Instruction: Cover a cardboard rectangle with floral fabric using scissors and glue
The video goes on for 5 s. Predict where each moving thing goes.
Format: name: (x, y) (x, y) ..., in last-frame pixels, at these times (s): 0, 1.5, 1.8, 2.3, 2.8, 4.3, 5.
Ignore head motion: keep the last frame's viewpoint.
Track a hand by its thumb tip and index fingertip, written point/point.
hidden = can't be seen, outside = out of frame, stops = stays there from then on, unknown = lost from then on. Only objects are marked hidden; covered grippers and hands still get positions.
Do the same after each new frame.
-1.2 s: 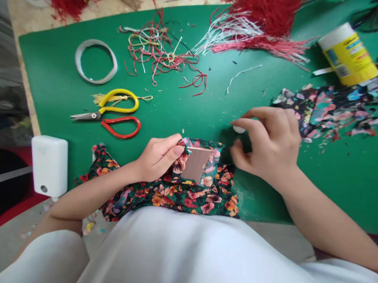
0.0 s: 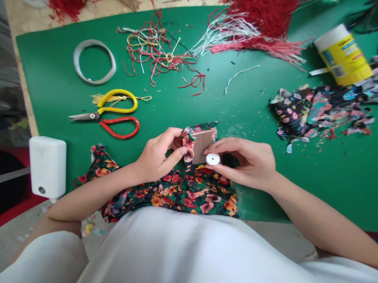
small white glue stick: (213, 159) (206, 157) (207, 157) (208, 154) (211, 148) hidden hidden
brown cardboard rectangle: (201, 146) (194, 143) (194, 143) (193, 143) (194, 144) (192, 151) (191, 150)
small floral fabric piece: (198, 144) (196, 143) (196, 142) (195, 143) (196, 142) (185, 149) (184, 147)
left hand: (187, 148)/(188, 139) (180, 144)/(181, 142) (178, 142)/(176, 143) (179, 142)/(178, 133) (186, 158)/(178, 133) (187, 161)/(180, 130) (188, 162)/(180, 129)
right hand: (208, 164)/(210, 156) (206, 161)/(203, 157) (206, 160)/(204, 157) (206, 161)/(203, 153) (211, 151)/(201, 143) (180, 140)/(180, 139) (178, 140)/(179, 139)

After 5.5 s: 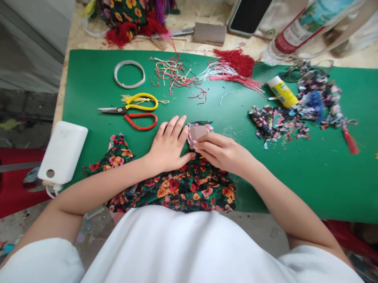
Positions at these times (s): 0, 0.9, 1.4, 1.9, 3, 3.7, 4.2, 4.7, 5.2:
small white glue stick: hidden (215, 136) (228, 123) (238, 114) (240, 119) stops
brown cardboard rectangle: (198, 134) (203, 139) (203, 140) (203, 139) (216, 140) (209, 151) (203, 152) stops
small floral fabric piece: (198, 134) (203, 141) (205, 141) (204, 141) (218, 138) (209, 145) (205, 149) stops
left hand: (193, 153)/(189, 127) (187, 141)/(186, 129) (193, 147)/(190, 129) (193, 160)/(192, 128) (195, 153)/(203, 128) (198, 146)/(190, 154) (197, 142)/(188, 150) (200, 142)/(194, 148) (202, 142)/(195, 147)
right hand: (197, 151)/(195, 150) (215, 135)/(212, 132) (227, 125)/(234, 123) (235, 115)/(232, 106) (220, 138)/(225, 138) (206, 142)/(216, 136) (216, 134)/(219, 139) (214, 135)/(216, 140) (211, 138)/(217, 144)

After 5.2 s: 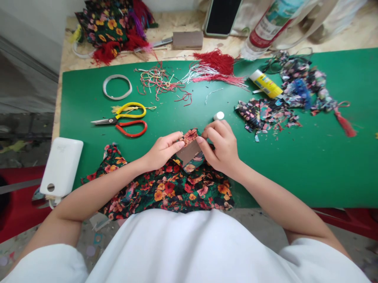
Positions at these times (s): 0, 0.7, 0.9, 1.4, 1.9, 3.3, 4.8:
brown cardboard rectangle: (190, 152) (190, 157) (190, 157) (188, 154) (193, 153) (202, 156) (202, 159)
small floral fabric piece: (191, 150) (192, 154) (191, 154) (190, 150) (193, 150) (200, 153) (201, 156)
left hand: (188, 142)/(184, 148) (189, 149)/(189, 153) (191, 150)/(192, 153) (186, 138)/(194, 143) (183, 132)/(185, 140) (187, 151)/(176, 148) (181, 156)/(180, 154)
right hand: (197, 137)/(203, 142) (197, 141)/(200, 141) (195, 146)/(205, 142) (194, 142)/(200, 135) (200, 138)/(203, 144) (212, 137)/(215, 147) (212, 142)/(214, 151)

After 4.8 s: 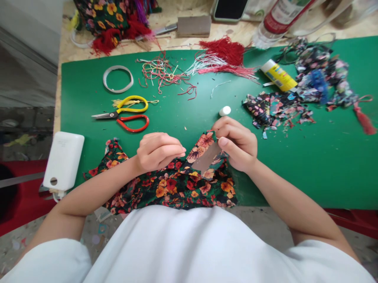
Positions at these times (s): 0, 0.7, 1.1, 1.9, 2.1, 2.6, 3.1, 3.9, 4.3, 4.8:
brown cardboard rectangle: (207, 156) (199, 158) (195, 161) (188, 166) (187, 170) (190, 168) (189, 169) (192, 166) stops
small floral fabric piece: (205, 153) (198, 156) (196, 158) (191, 162) (189, 166) stops
left hand: (184, 152)/(183, 151) (189, 146)/(181, 158) (188, 147)/(180, 157) (192, 151)/(180, 160) (194, 155)/(178, 164) (193, 150)/(177, 162) (192, 147)/(175, 159) (193, 145)/(179, 159) (194, 146)/(180, 160) (192, 146)/(175, 158)
right hand: (218, 138)/(220, 148) (207, 140)/(210, 149) (197, 150)/(193, 142) (191, 157)/(201, 161) (190, 161)/(195, 164) (194, 158)/(207, 162) (192, 157)/(199, 154) (196, 147)/(200, 152) stops

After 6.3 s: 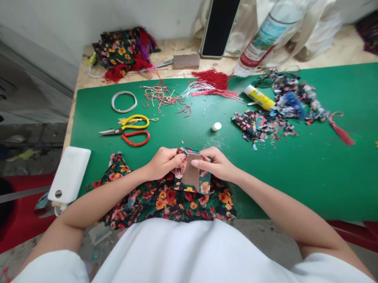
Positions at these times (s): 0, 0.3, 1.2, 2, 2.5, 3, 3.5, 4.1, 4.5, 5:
brown cardboard rectangle: (192, 171) (193, 169) (191, 172) (191, 173) (192, 166) (192, 161) (190, 158) (194, 150) stops
small floral fabric piece: (193, 171) (194, 169) (192, 172) (192, 174) (192, 166) (191, 160) (190, 157) (194, 150) stops
left hand: (187, 153)/(177, 166) (187, 152)/(183, 164) (188, 164)/(172, 172) (188, 158)/(169, 167) (188, 154)/(175, 167) (190, 165)/(176, 172) (190, 162)/(172, 170) (192, 163)/(173, 170) (189, 166)/(173, 175) (189, 166)/(173, 173)
right hand: (190, 163)/(207, 167) (192, 159)/(206, 166) (190, 165)/(200, 171) (189, 165)/(203, 172) (192, 163)/(204, 170) (192, 160)/(198, 170) (192, 158)/(201, 166) (196, 151)/(202, 160) (196, 149)/(200, 160) (196, 150)/(197, 159)

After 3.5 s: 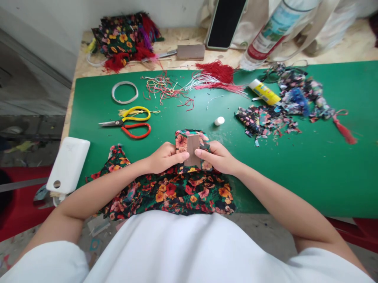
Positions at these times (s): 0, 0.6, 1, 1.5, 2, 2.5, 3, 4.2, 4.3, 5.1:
brown cardboard rectangle: (193, 151) (197, 143) (197, 143) (197, 143) (194, 154) (192, 158) (192, 160) (192, 159) (191, 159) (189, 167)
small floral fabric piece: (193, 150) (197, 143) (197, 143) (197, 143) (194, 154) (192, 158) (192, 160) (192, 159) (191, 159) (190, 167)
left hand: (192, 155)/(173, 163) (194, 156)/(174, 163) (191, 160)/(174, 168) (191, 159)/(174, 167) (192, 152)/(180, 165) (189, 154)/(181, 166) (191, 151)/(176, 167) (190, 148)/(199, 150) (190, 147)/(199, 151) (191, 151)/(175, 161)
right hand: (194, 151)/(202, 160) (199, 143)/(204, 154) (199, 142)/(202, 154) (199, 142)/(199, 153) (194, 155)/(203, 164) (193, 159)/(203, 168) (192, 161)/(205, 167) (192, 161)/(204, 170) (192, 161)/(203, 170) (194, 150)/(192, 154)

